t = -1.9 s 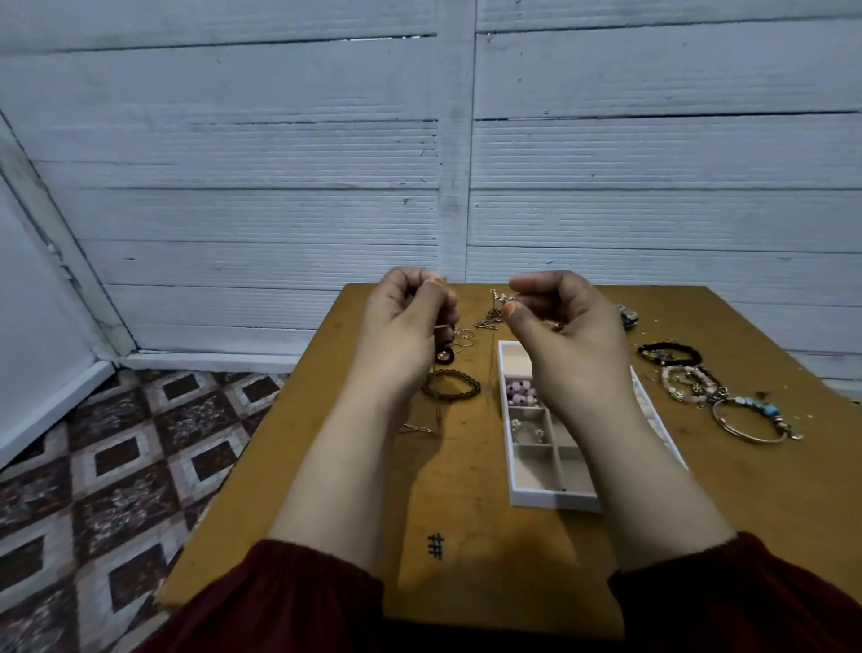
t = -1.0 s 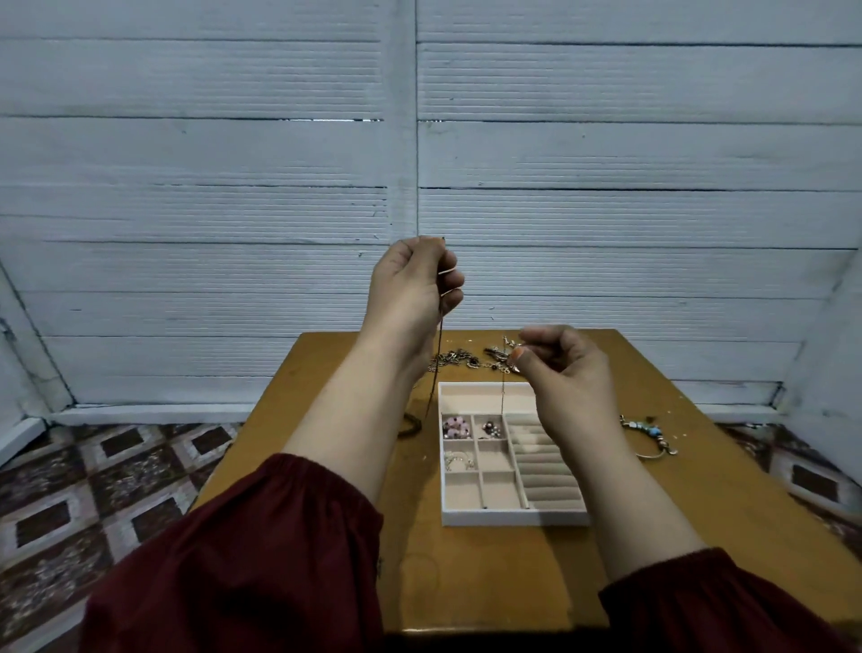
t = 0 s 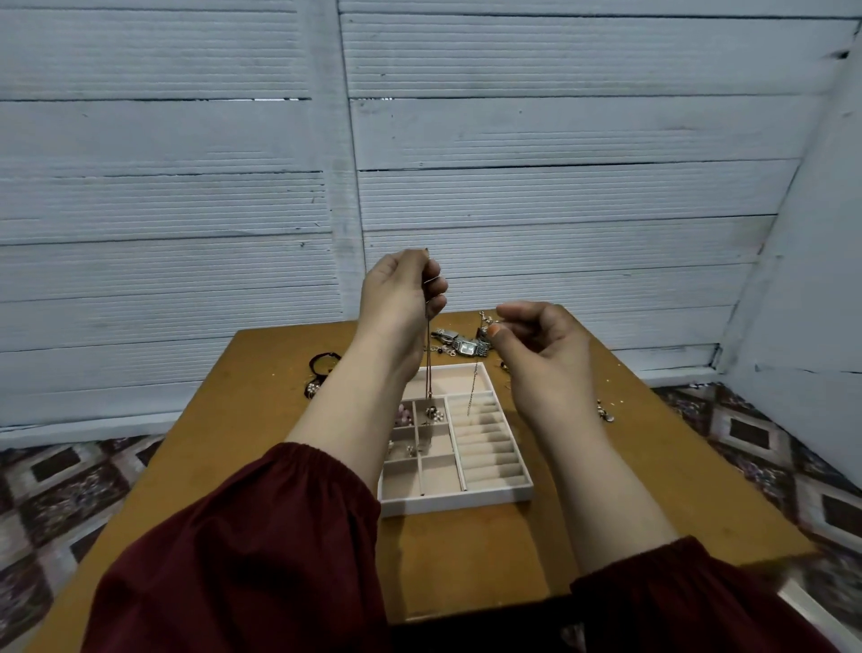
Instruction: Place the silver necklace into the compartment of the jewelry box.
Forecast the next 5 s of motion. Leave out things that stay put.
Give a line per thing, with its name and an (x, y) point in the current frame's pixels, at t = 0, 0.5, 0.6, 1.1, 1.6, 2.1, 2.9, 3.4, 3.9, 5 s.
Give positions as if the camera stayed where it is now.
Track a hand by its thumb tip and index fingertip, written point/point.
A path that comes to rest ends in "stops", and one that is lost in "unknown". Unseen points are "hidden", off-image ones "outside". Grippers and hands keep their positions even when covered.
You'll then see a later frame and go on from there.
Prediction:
dark pendant necklace: (428, 353) (431, 386) (430, 398) (435, 441) (435, 443) (437, 446) (434, 446) (434, 446) hidden hidden
silver necklace: (485, 327) (490, 339) (490, 340) (491, 346) (488, 346) (476, 344) (469, 353) (426, 374) (399, 432) (391, 486)
left hand: (423, 256)/(430, 261) (423, 294)/(430, 298) (425, 307)/(429, 310) (431, 354)/(440, 358) (443, 385)/(445, 401) (437, 420)/(429, 431) (395, 400)/(396, 392) (355, 461)/(329, 428) stops
right hand: (490, 324)/(498, 307) (493, 335)/(501, 318) (493, 337)/(501, 321) (495, 344)/(503, 327) (493, 342)/(499, 328) (479, 341)/(486, 328) (475, 352)/(478, 335) (432, 377)/(434, 361) (403, 432)/(404, 417) (387, 478)/(390, 477)

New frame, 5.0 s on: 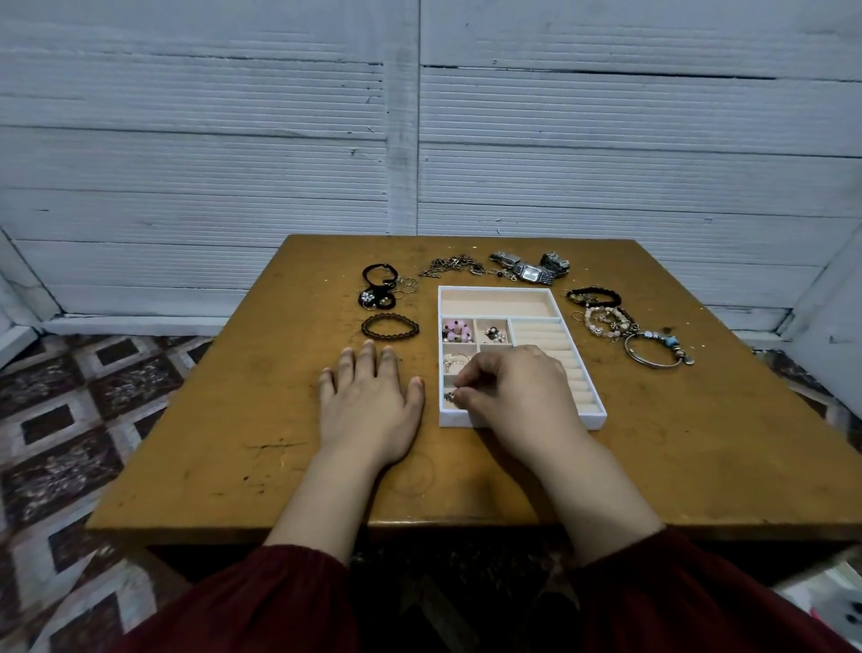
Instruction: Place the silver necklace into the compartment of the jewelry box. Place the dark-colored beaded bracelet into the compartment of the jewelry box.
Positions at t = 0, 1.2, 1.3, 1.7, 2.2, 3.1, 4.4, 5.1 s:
dark beaded bracelet: (389, 327) (389, 327) (389, 327) (389, 327) (379, 323) (410, 274) (494, 291) (517, 375)
thin metal ring: hidden hidden hidden hidden hidden hidden (414, 306) (421, 346)
left hand: (417, 370)/(386, 337) (410, 362)/(389, 343) (405, 355)/(391, 346) (360, 305)/(361, 313) (338, 288)/(340, 288) (362, 287)/(362, 288) (406, 304)/(408, 309) (410, 349)/(413, 349)
right hand: (450, 388)/(454, 387) (464, 347)/(451, 341) (455, 338)/(442, 332) (398, 298)/(386, 293) (383, 328)/(386, 325) (413, 250)/(412, 249) (509, 260)/(505, 259) (531, 348)/(533, 347)

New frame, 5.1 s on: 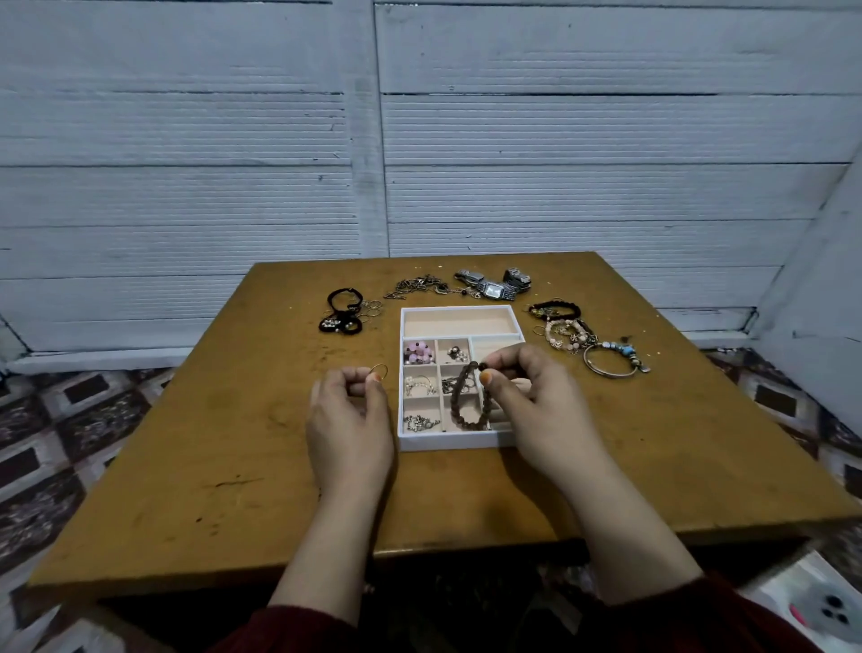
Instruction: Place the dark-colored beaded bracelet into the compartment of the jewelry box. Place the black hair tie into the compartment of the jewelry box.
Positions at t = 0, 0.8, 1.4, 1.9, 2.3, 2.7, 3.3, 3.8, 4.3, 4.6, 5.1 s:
dark beaded bracelet: (470, 396) (460, 402) (447, 403) (451, 414) (463, 415) stops
thin metal ring: (379, 372) (375, 371) (376, 370) (374, 371) (375, 371) (375, 370) (410, 364) (471, 329) (486, 336) (488, 342) (485, 343)
left hand: (368, 376)/(370, 375) (363, 375)/(367, 373) (366, 374)/(369, 373) (363, 374)/(366, 373) (363, 374)/(366, 373) (366, 375)/(367, 373) (398, 365)/(401, 365) (461, 322)/(464, 327) (484, 323)/(482, 322) (485, 327)/(482, 325) (490, 332)/(492, 328)
right hand: (483, 368)/(483, 368) (469, 386)/(470, 383) (456, 393)/(459, 395) (430, 375)/(410, 379) (463, 393)/(456, 385) (455, 399)/(459, 398) (573, 385)/(550, 359) (539, 377)/(530, 353) stops

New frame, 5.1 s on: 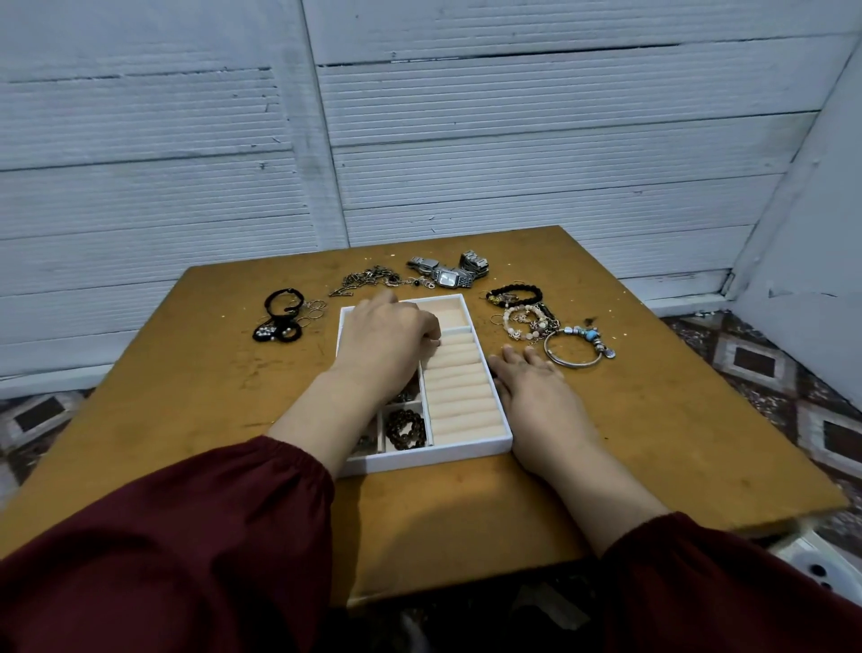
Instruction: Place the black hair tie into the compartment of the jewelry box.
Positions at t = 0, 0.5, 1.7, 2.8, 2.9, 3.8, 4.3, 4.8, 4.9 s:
black knotted hair tie: (284, 303) (284, 303) (284, 303) (284, 303) (284, 303) (279, 286) (290, 253) (305, 261) (306, 263)
black hair tie: (277, 330) (277, 330) (277, 330) (277, 330) (277, 330) (277, 330) (287, 331) (286, 313) (282, 308)
left hand: (437, 329)/(440, 324) (432, 326)/(439, 320) (275, 312)/(287, 300) (197, 296)/(202, 282) (198, 296)/(203, 282) (229, 305)/(237, 289) (296, 327)/(282, 321) (280, 301)/(277, 312) (268, 282)/(267, 296)
right hand: (495, 371)/(486, 345) (494, 373)/(487, 341) (345, 286)/(326, 278) (287, 304)/(284, 301) (293, 293)/(285, 292) (279, 261)/(289, 271) (296, 223)/(302, 233) (314, 236)/(316, 245) (312, 239)/(314, 246)

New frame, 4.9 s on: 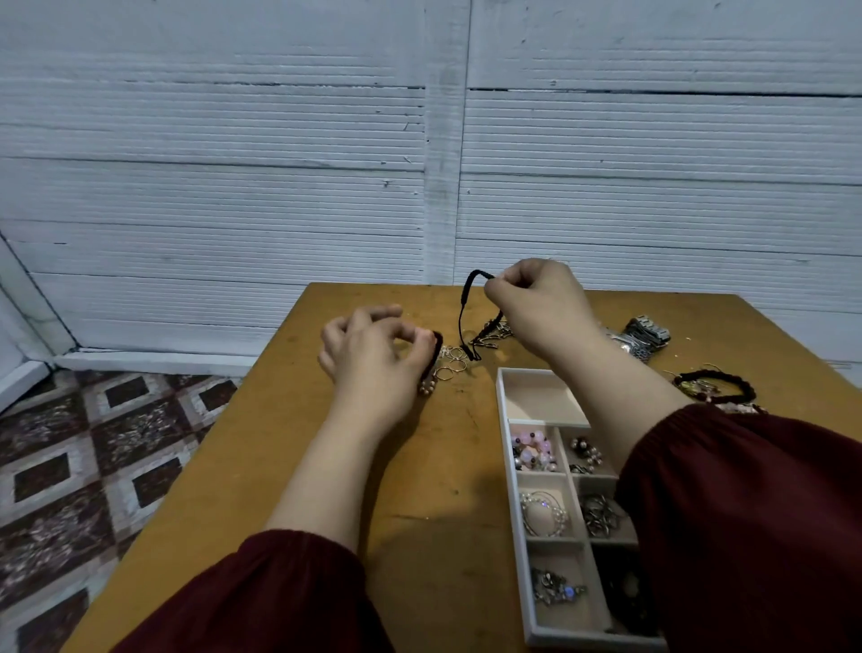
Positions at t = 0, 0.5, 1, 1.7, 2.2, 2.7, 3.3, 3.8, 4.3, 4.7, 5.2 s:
black knotted hair tie: (481, 312) (489, 323) (575, 309) (762, 404) (771, 410) (758, 425) (759, 425) (793, 424) (804, 424) (787, 424) (761, 441)
black hair tie: (431, 357) (438, 330) (501, 307) (657, 391) (621, 404) (599, 436) (596, 441) (600, 448) (607, 455) (597, 450) (578, 448)
left hand: (427, 327)/(422, 343) (439, 274)/(440, 280) (508, 235)/(510, 261) (693, 309)/(674, 323) (641, 332)/(639, 355) (634, 391)/(605, 391) (589, 413)/(594, 432) (585, 454)/(598, 454) (638, 429)/(623, 428) (619, 436)/(587, 430) (497, 430)/(474, 389)
right hand: (490, 284)/(493, 293) (500, 290)/(502, 303) (594, 270)/(599, 294) (796, 365)/(788, 373) (801, 372)/(813, 383) (793, 392)/(780, 396) (792, 391)/(785, 394) (817, 385)/(828, 400) (831, 387)/(844, 395) (822, 392)/(817, 393) (789, 403)/(798, 416)

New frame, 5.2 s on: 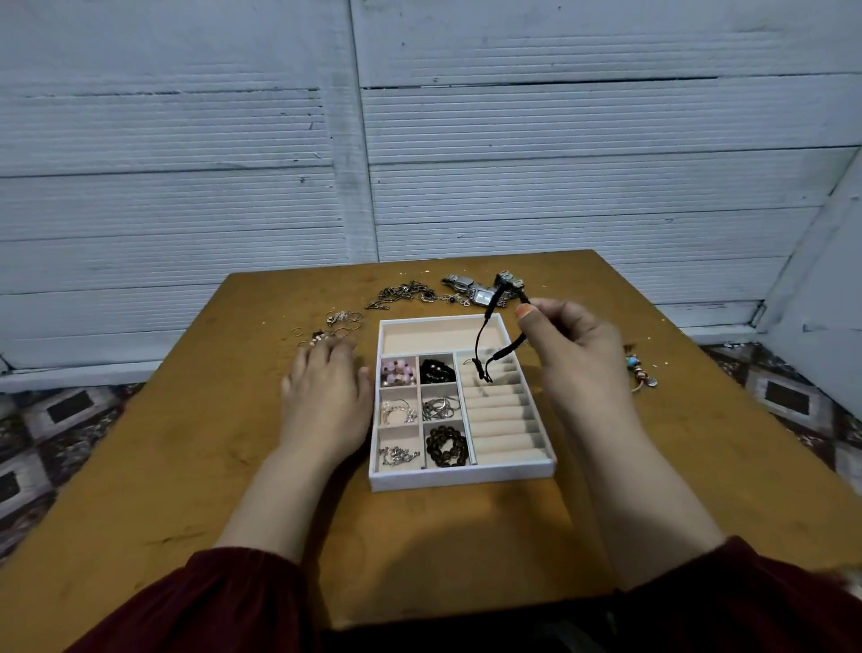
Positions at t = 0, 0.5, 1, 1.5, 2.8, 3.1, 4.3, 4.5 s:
black knotted hair tie: (500, 329) (449, 360) (434, 378) (430, 384) (431, 392) (433, 398) (440, 405) (440, 405)
left hand: (363, 360)/(350, 334) (351, 396)/(313, 363) stops
right hand: (522, 304)/(521, 310) (464, 338)/(463, 342) (445, 371)/(444, 373) (436, 374)/(437, 366) (429, 364)/(448, 383) (446, 381)/(448, 389) (442, 383)/(432, 386) (447, 381)/(436, 388)

